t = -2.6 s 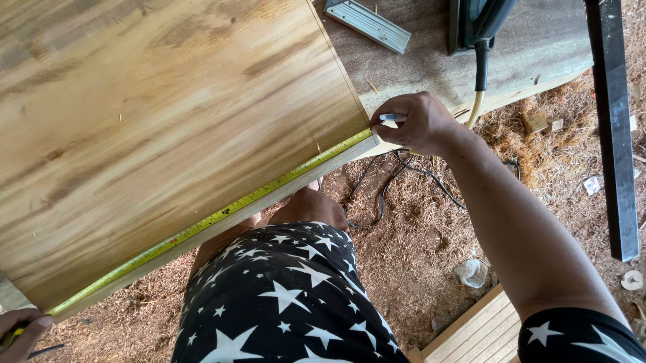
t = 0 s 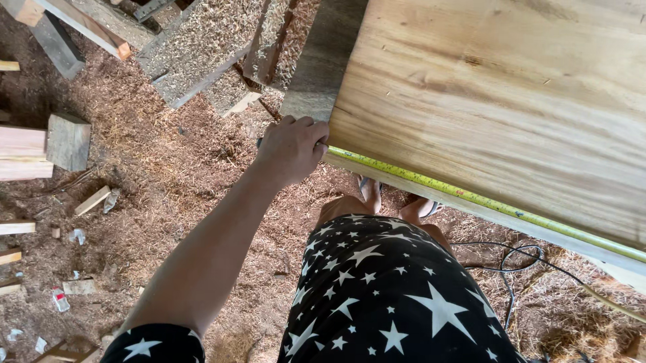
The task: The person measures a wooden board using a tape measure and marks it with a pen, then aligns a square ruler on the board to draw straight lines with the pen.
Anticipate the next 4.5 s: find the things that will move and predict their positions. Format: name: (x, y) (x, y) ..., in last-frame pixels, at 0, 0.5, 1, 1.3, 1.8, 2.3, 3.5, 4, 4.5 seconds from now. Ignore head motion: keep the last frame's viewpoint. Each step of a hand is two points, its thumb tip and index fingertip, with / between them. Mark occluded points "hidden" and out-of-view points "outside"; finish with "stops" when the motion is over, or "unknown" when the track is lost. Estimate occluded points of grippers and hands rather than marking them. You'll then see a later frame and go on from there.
yellow tape measure: (454, 191) (452, 191) (474, 199) (457, 194) (449, 187) (431, 182) (415, 174) stops
clear ballpoint pen: hidden hidden outside outside (645, 255) (550, 210) (357, 187) stops
left hand: (324, 147)/(319, 141) (326, 149)/(322, 147) (321, 145)/(321, 141) (327, 148)/(322, 144) (325, 148)/(322, 143) (319, 149)/(321, 140) (328, 160)/(321, 135) (323, 156)/(321, 135) (328, 162)/(322, 137)

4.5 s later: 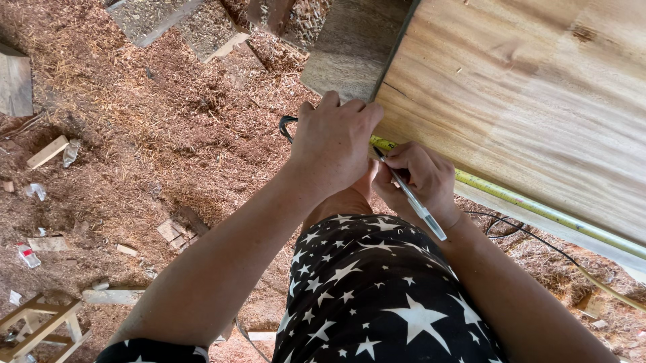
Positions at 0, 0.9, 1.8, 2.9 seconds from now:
yellow tape measure: (495, 191) (495, 191) (443, 168) (619, 6)
clear ballpoint pen: (411, 196) (412, 195) (485, 215) outside
left hand: (370, 159)/(364, 125) (369, 157)/(364, 123) (362, 148)/(367, 122) outside
right hand: (386, 161)/(395, 164) (385, 162)/(395, 163) (465, 167)/(463, 167) outside

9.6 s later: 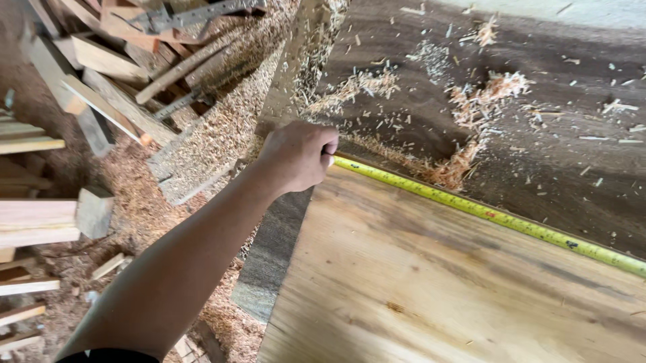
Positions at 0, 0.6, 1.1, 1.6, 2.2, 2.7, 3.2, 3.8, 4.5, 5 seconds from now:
yellow tape measure: (464, 205) (377, 174) (353, 165) (353, 166) (354, 167) (353, 167) (352, 167) (404, 173) (306, 199) (442, 189)
clear ballpoint pen: hidden (385, 226) (358, 210) (357, 208) (357, 208) (358, 209) (357, 208) (414, 248) outside hidden
left hand: (320, 165)/(324, 159) (315, 164)/(324, 148) (333, 182)/(328, 143) (330, 178)/(329, 142) (330, 178)/(329, 144) (332, 178)/(330, 142) (332, 179)/(328, 143) (316, 155)/(319, 151) (331, 184)/(322, 165) outside

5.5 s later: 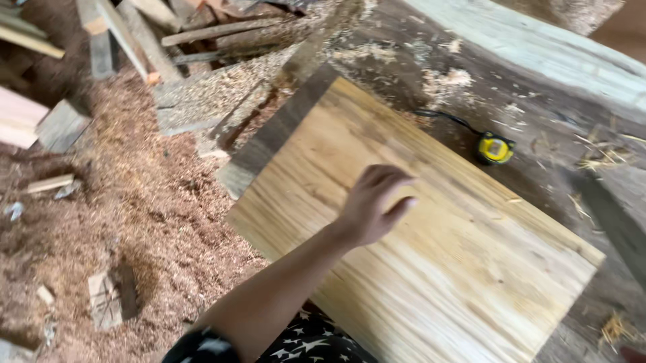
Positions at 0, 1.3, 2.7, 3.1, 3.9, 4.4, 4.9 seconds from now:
left hand: (416, 200)/(414, 179) (341, 146)/(336, 120) stops

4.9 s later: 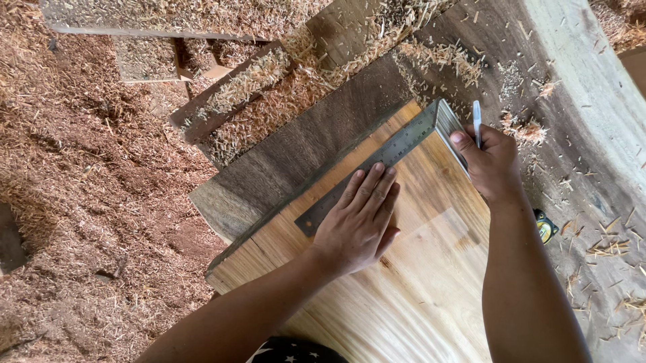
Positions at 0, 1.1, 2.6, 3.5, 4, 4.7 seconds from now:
clear ballpoint pen: (476, 122) (495, 122) (394, 115) (469, 115) (418, 191) (324, 331)
metal square ruler: (397, 147) (398, 146) (379, 161) (401, 143) (457, 273) (273, 275)
left hand: (400, 230)/(394, 183) (390, 235)/(392, 184) (391, 238)/(390, 185) (388, 236)/(389, 186) outside/(382, 358) (235, 325)/(241, 315)
right hand: (454, 136)/(455, 136) (488, 114)/(473, 122) (378, 135)/(378, 136) (451, 126)/(457, 131) (470, 343)/(492, 361) (306, 329)/(310, 323)

